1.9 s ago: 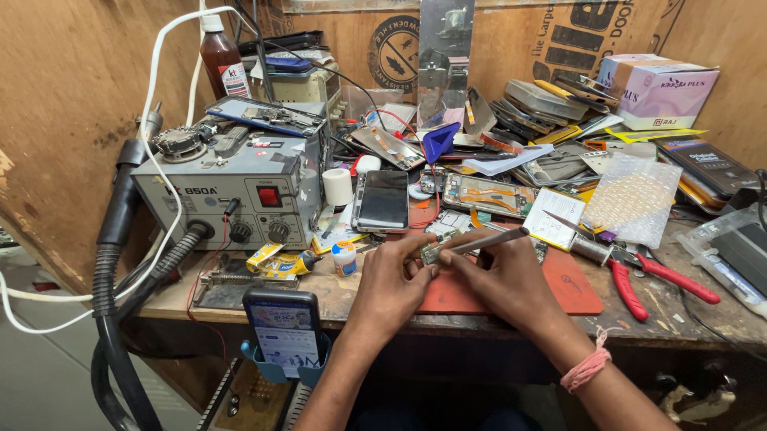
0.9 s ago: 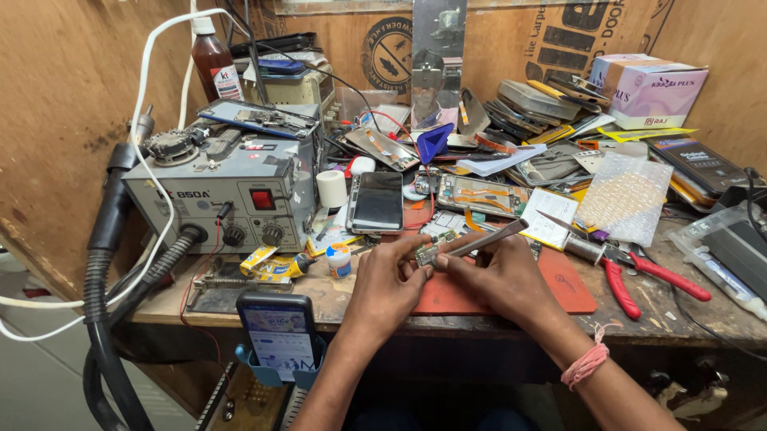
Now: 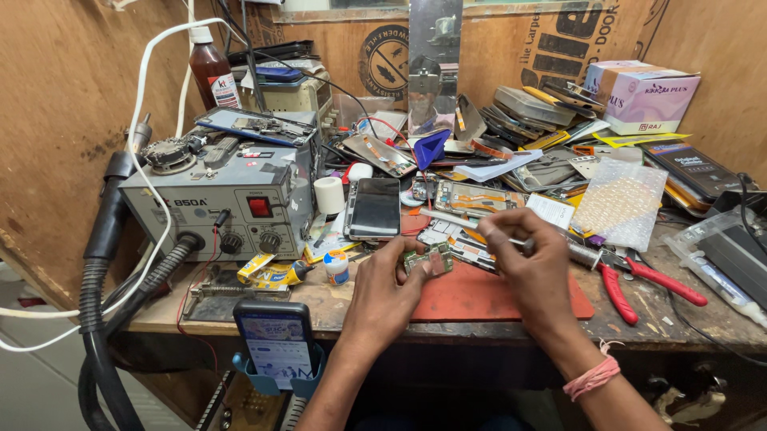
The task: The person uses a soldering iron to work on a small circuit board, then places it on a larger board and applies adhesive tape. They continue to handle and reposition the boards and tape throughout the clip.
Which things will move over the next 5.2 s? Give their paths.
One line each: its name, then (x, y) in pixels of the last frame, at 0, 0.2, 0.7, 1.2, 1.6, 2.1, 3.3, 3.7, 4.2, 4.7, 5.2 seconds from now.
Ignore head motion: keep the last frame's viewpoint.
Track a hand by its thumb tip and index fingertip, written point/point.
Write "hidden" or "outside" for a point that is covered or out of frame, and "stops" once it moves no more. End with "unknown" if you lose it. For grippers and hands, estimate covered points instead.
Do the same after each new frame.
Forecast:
metal tweezers: (470, 225) (495, 230) (467, 234) (477, 245) (487, 241) (490, 241) (491, 240) (490, 239) (488, 239) (483, 245) (489, 240)
right hand: (484, 229)/(484, 229) (513, 212)/(513, 221) (442, 263)/(450, 265) (441, 262)/(445, 269) (450, 249)/(448, 249) (451, 250)/(447, 242) (453, 250)/(448, 249) (451, 252)/(451, 257) (449, 249)/(448, 247) (442, 258)/(445, 268) (452, 252)/(451, 249)

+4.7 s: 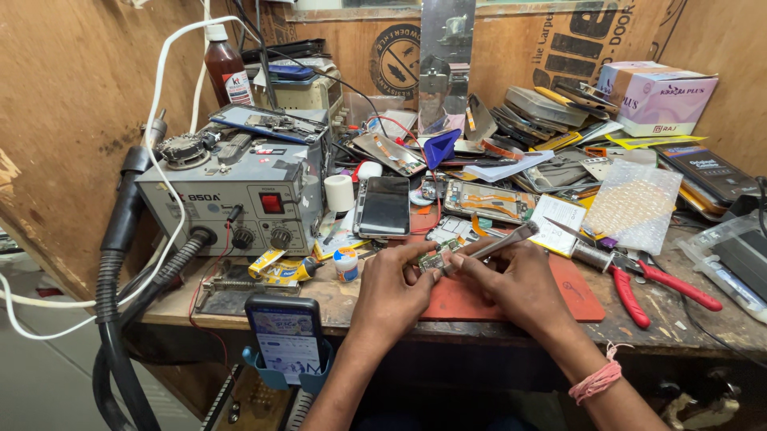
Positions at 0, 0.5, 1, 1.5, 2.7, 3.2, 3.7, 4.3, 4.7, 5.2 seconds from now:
right hand: (452, 258)/(454, 267) (462, 251)/(461, 248) (457, 254)/(456, 254) (454, 255)/(452, 247) (454, 265)/(447, 259) (454, 256)/(451, 245) (455, 268)/(450, 261) (455, 258)/(452, 249) (453, 269)/(448, 261) (454, 265)/(450, 257)

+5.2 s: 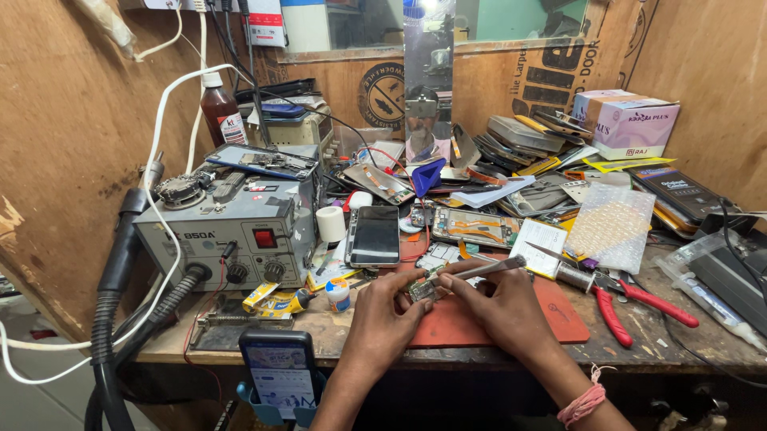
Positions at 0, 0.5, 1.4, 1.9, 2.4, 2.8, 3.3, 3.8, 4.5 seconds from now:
metal tweezers: (482, 269) (478, 271) (466, 310) (461, 319) (488, 273) (493, 267) (476, 279) (479, 275) (589, 230)
left hand: (429, 305)/(421, 272) (429, 305)/(420, 271) (425, 297)/(419, 271) (419, 292)/(414, 269) (421, 294)/(401, 243) (427, 295)/(416, 267) (425, 296)/(422, 269) (425, 297)/(423, 266) (414, 283)/(409, 262)
right hand: (441, 292)/(438, 283) (442, 283)/(437, 274) (434, 287)/(429, 282) (407, 348)/(443, 295) (488, 240)/(452, 266) (461, 263)/(451, 269) (444, 290)/(437, 277) (446, 286)/(442, 277) (598, 263)/(615, 256)

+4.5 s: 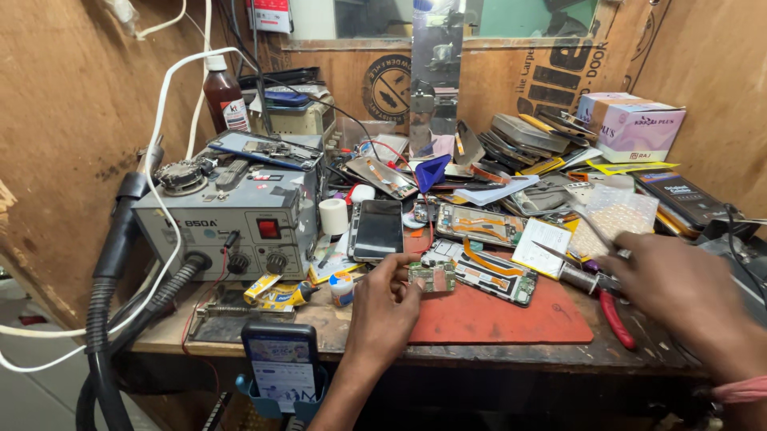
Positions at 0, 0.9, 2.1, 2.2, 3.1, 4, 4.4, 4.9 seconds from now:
small green circuit board: (431, 277) (431, 280) (419, 280) (416, 276) (429, 292) (429, 290) (424, 276) (454, 295)
metal tweezers: (598, 232) hidden (646, 275) stops
open phone chassis with orange flex cable: (482, 271) (482, 271) (472, 272) (470, 270) (472, 296) (474, 297) (472, 296) (478, 304)
thin dark blade tool: (557, 254) (598, 216) hidden hidden hidden hidden hidden hidden
left hand: (420, 280)/(415, 258) (420, 281)/(415, 259) (411, 282)/(405, 246) (410, 279)/(410, 255) (423, 280)/(409, 279) (431, 307)/(435, 280) (425, 272)/(423, 265) (449, 281)/(441, 274)
right hand: (604, 265)/(622, 259) (594, 211)/(592, 201) (468, 290)/(488, 241) (470, 291)/(490, 230) (456, 322)/(462, 266) (464, 322)/(460, 267) (458, 321)/(460, 263) (469, 303)/(466, 293)

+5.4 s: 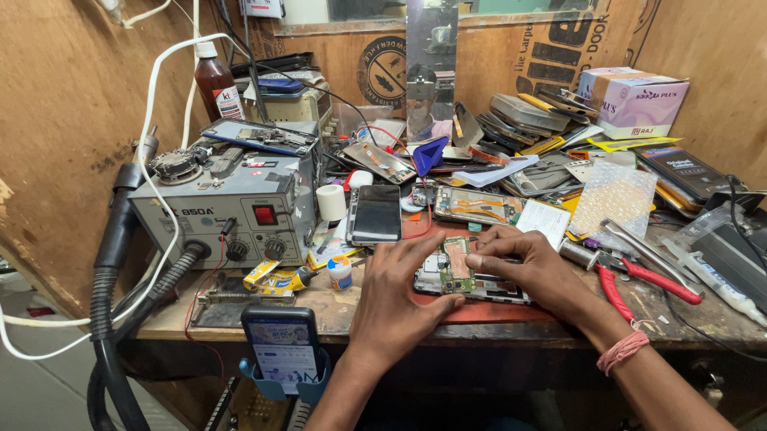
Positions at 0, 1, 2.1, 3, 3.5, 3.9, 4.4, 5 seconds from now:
small green circuit board: (455, 265) (427, 277) (429, 275) (433, 280) (436, 281) (435, 276) (432, 271) (429, 266)
left hand: (459, 303)/(441, 232) (431, 286)/(441, 264) (421, 291)/(443, 250) (429, 288)/(442, 255) (428, 285)/(443, 260) (434, 298)/(434, 245) (440, 296)/(430, 245) (431, 277)/(410, 231)
right hand: (473, 266)/(472, 271) (462, 305)/(457, 241) (464, 299)/(456, 231) (463, 300)/(458, 241) stops

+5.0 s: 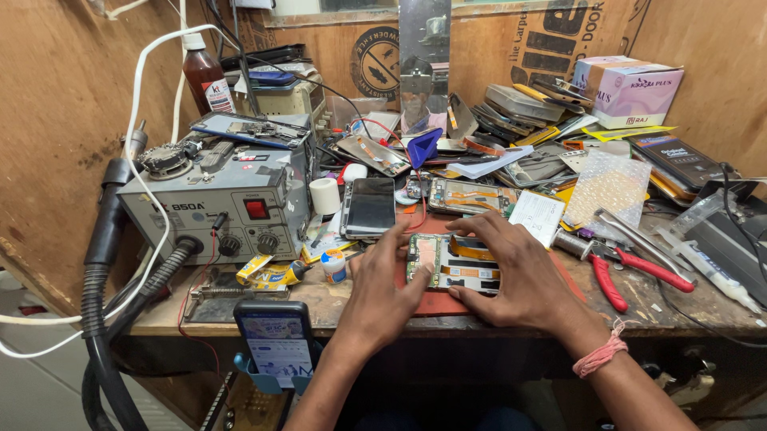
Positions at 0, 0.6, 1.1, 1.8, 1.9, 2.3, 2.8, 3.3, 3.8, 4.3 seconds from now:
small green circuit board: (423, 259) (425, 260) (431, 245) (483, 165) (488, 165) (489, 167) stops
open phone chassis with orange flex cable: (465, 263) (465, 264) (467, 253) (484, 211) (488, 210) (488, 213) (488, 202) stops
left hand: (426, 269)/(404, 223) (412, 252)/(404, 232) (437, 263)/(411, 241) (461, 175)/(460, 163) (468, 175)/(463, 160) (471, 177)/(467, 160) (472, 180)/(485, 168) (484, 180)/(481, 161) stops
right hand: (455, 292)/(454, 229) (454, 288)/(453, 230) (458, 279)/(465, 215) (494, 227)/(488, 201) (518, 206)/(497, 189) (503, 176)/(493, 169) (509, 172)/(498, 164) (510, 178)/(501, 169) stops

